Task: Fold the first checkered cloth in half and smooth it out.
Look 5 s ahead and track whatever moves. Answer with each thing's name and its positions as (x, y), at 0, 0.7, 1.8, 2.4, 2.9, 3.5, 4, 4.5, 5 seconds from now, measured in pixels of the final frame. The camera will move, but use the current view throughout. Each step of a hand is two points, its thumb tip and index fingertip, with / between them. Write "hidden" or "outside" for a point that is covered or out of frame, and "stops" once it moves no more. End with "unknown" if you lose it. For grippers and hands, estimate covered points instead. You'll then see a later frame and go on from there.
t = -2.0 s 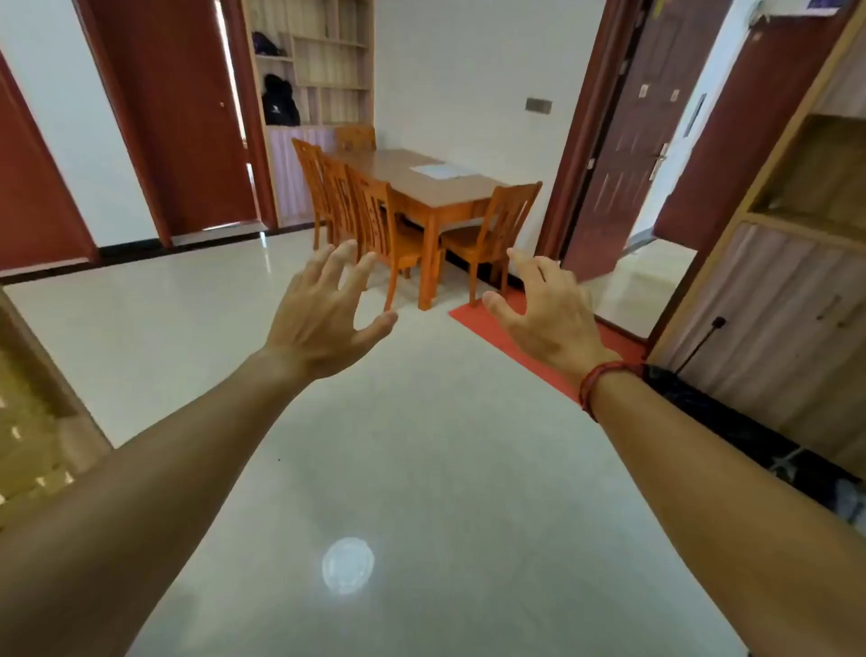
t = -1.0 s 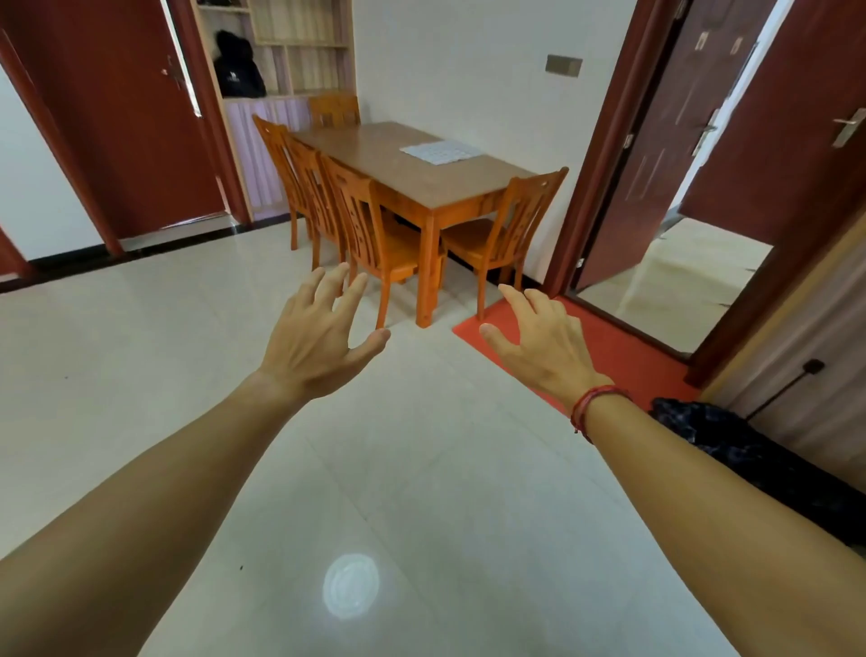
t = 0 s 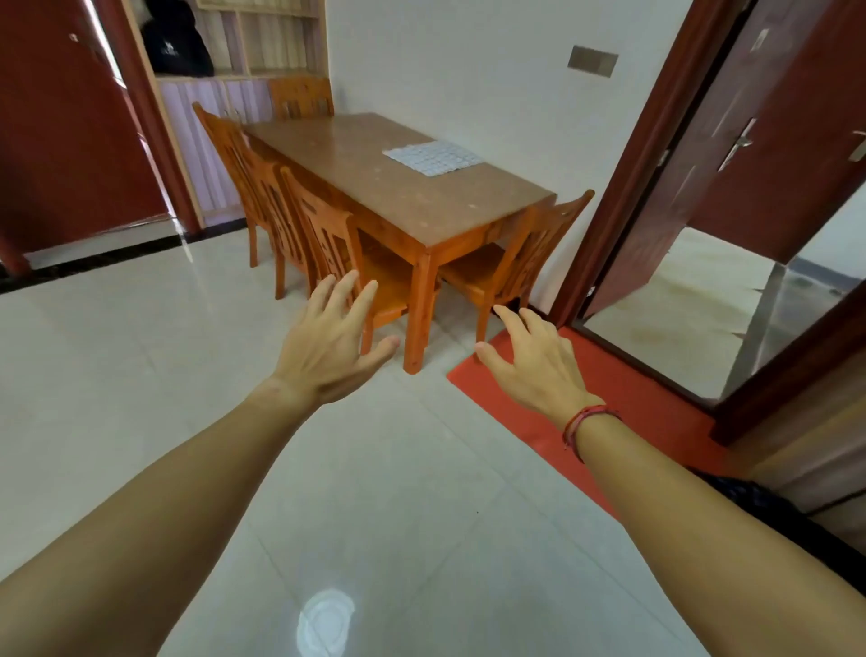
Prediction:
left hand: (395, 331)/(367, 282) (429, 209)/(410, 186) (418, 149)/(410, 139) (432, 136)/(422, 128) (427, 139)/(419, 131) (423, 159)/(417, 151) (426, 165)/(420, 158) (422, 167)/(421, 169) (429, 157)/(426, 160)
right hand: (482, 340)/(499, 305) (480, 217)/(494, 196) (455, 154)/(465, 144) (460, 142)/(465, 134) (453, 140)/(457, 132) (441, 161)/(443, 155) (434, 169)/(438, 162) (433, 171)/(435, 164) (440, 166)/(438, 161)

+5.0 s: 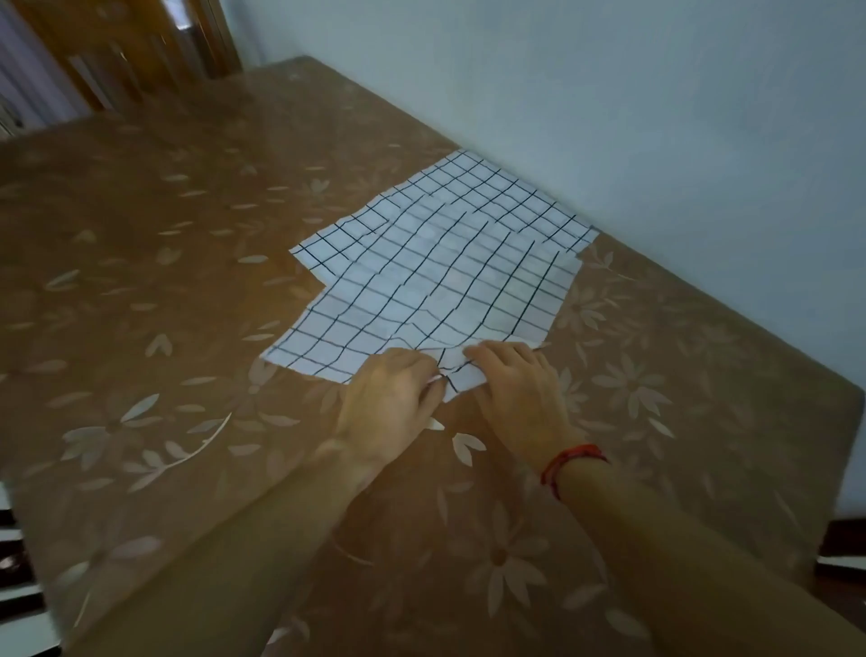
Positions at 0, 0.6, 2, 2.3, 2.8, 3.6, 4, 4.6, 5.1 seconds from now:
white checkered cloth: (430, 298) (458, 418) (451, 612) (445, 579) (432, 561) (430, 560) (431, 563) (430, 565) (425, 557)
left hand: (434, 375)/(422, 389) (315, 570)/(301, 560) outside/(251, 604) outside/(272, 590) outside outside outside outside outside/(397, 584)
right hand: (481, 380)/(472, 355) (562, 564)/(556, 552) (618, 642)/outside (586, 568)/(609, 588) (569, 541)/(570, 502) outside outside outside (570, 609)/(578, 584)

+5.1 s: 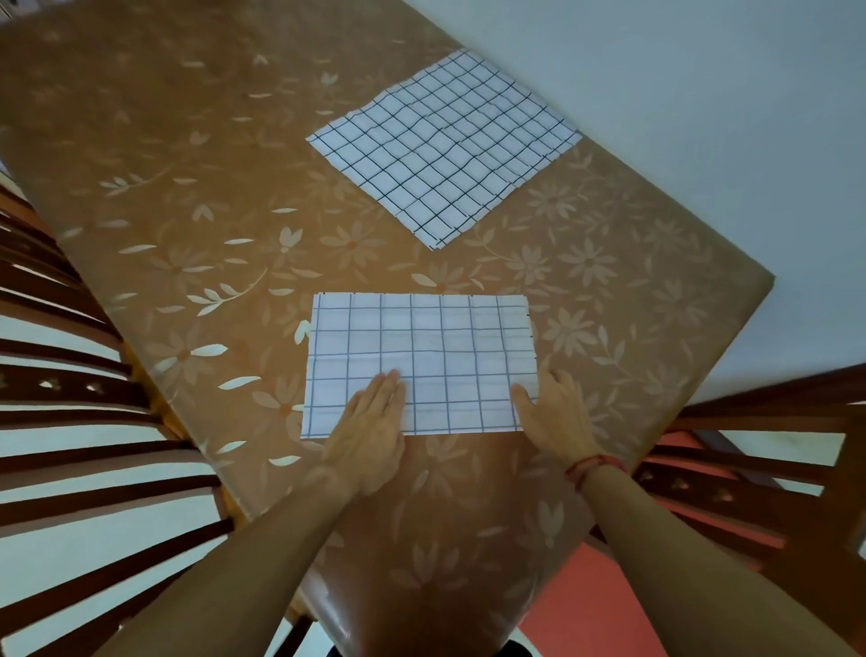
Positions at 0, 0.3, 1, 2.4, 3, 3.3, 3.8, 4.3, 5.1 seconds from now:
white checkered cloth: (419, 363) (422, 362) (424, 362) (446, 396) (434, 464) (426, 467) (417, 438) (415, 422) (415, 418)
left hand: (398, 418)/(400, 369) (410, 406)/(423, 353) (414, 412)/(422, 357) (424, 487)/(428, 435) (357, 533)/(391, 498) (341, 540)/(369, 502) (348, 466)/(353, 456) (356, 468)/(341, 417) (406, 537)/(406, 490)
right hand: (516, 387)/(526, 381) (521, 359)/(516, 359) (516, 331)/(522, 344) (523, 483)/(524, 462) (530, 484)/(514, 479) (509, 501)/(505, 494) (490, 443)/(494, 451) (481, 411)/(489, 426) (423, 521)/(424, 472)

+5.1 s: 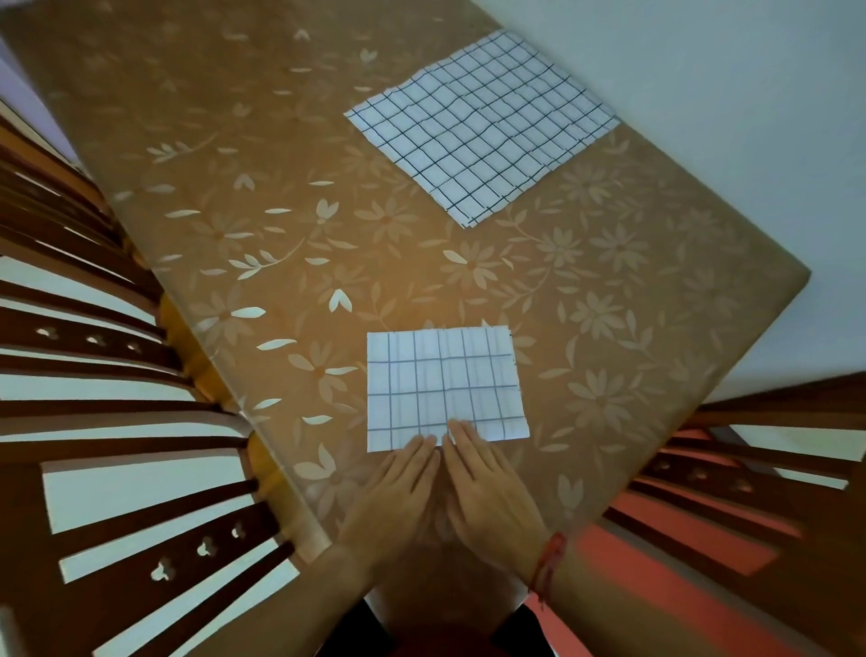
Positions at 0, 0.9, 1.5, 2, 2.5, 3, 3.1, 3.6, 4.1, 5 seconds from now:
white checkered cloth: (444, 386) (444, 387) (444, 388) (444, 389) (444, 385) (444, 384) (444, 383) (450, 380) (479, 399) (465, 430)
left hand: (431, 497)/(432, 455) (380, 491)/(371, 449) (379, 491)/(369, 452) (382, 483)/(370, 453) (427, 446)/(429, 407) (420, 448)/(429, 410) (419, 448)/(428, 410) (429, 443)/(433, 399) (445, 457)/(446, 401) (406, 479)/(412, 448)
right hand: (448, 482)/(450, 438) (392, 508)/(398, 453) (464, 500)/(487, 441) (493, 471)/(507, 440) (517, 383)/(500, 376) (498, 365)/(502, 379) (493, 366)/(498, 383) (511, 374)/(507, 386) (492, 444)/(490, 438) (525, 484)/(516, 465)

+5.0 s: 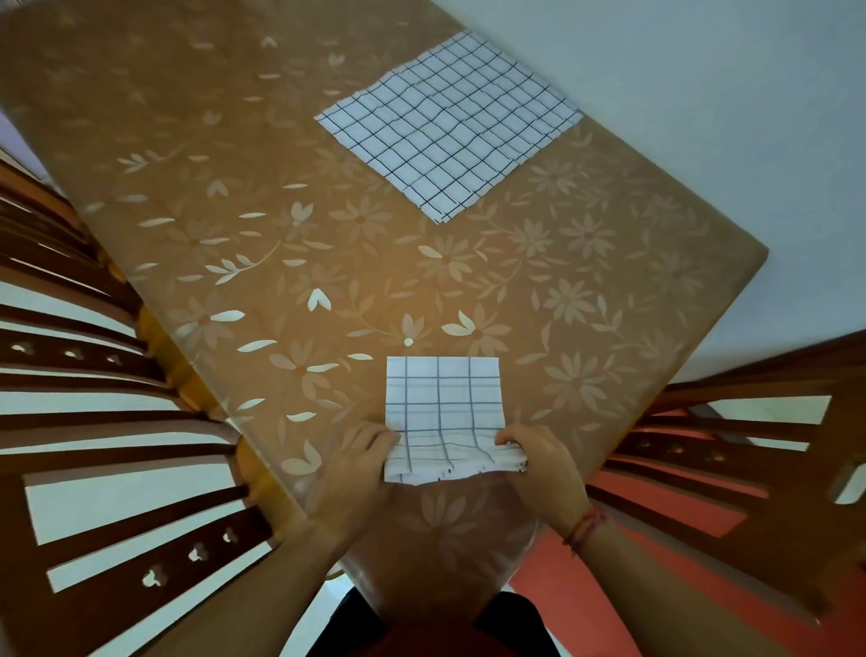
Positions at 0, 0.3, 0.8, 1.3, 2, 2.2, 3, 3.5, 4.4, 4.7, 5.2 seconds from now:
white checkered cloth: (447, 417) (443, 400) (439, 394) (438, 389) (442, 389) (441, 390) (440, 391) (439, 392) (442, 380) (448, 393) (449, 419)
left hand: (391, 469)/(396, 438) (389, 427)/(391, 412) (381, 415)/(378, 388) (378, 404)/(382, 372) (384, 407)/(385, 368) (381, 405)/(384, 366) (383, 404)/(384, 370) (380, 407)/(383, 369) (390, 416)/(396, 382) (409, 449)/(410, 402) (415, 461)/(414, 437)
right hand: (506, 465)/(497, 448) (494, 421)/(495, 422) (490, 394)/(495, 385) (465, 385)/(479, 357) (395, 404)/(405, 363) (410, 407)/(423, 362) (460, 411)/(476, 353) (471, 391)/(466, 358) (483, 371)/(480, 377) (479, 407)/(478, 407) (461, 460)/(484, 416)

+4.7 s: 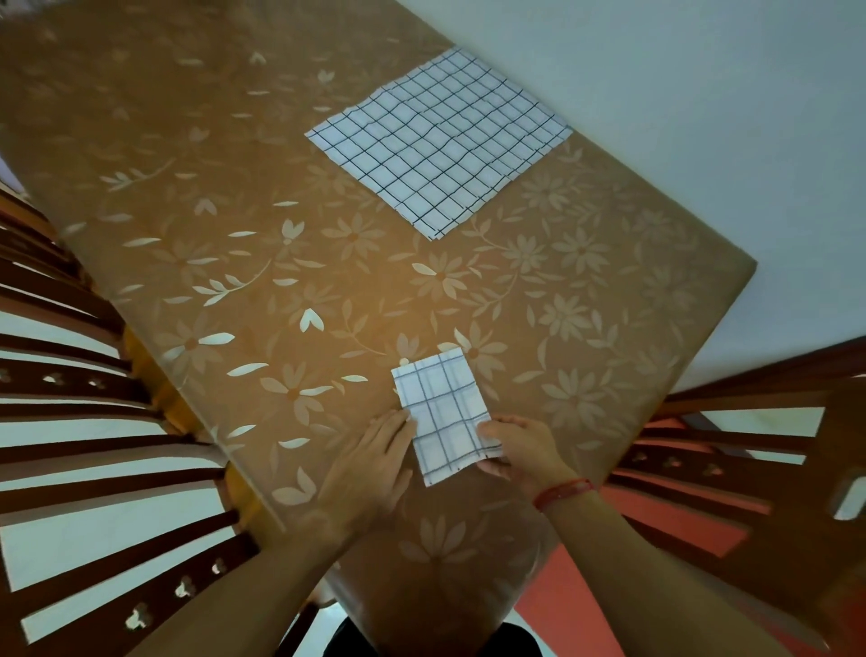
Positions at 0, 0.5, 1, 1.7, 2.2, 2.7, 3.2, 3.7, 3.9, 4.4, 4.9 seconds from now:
white checkered cloth: (445, 415) (448, 442) (447, 440) (446, 418) (456, 414) (443, 420) (440, 420) (445, 434) (453, 449) (488, 442) (557, 446)
left hand: (406, 474)/(407, 425) (414, 487)/(411, 462) (411, 470)/(409, 454) (406, 433)/(404, 401) (409, 438)/(410, 401) (405, 438)/(406, 400) (408, 433)/(411, 399) (416, 427)/(432, 379) (419, 428)/(422, 426) (463, 416)/(464, 406) (535, 414)/(542, 408)
right hand: (477, 429)/(477, 429) (461, 486)/(483, 439) (482, 479)/(473, 459) (474, 420)/(485, 388) (417, 426)/(419, 386) (449, 431)/(458, 389) (451, 438)/(461, 390) (460, 446)/(460, 391) (468, 446)/(474, 435) (528, 464)/(530, 460) (584, 476)/(580, 478)

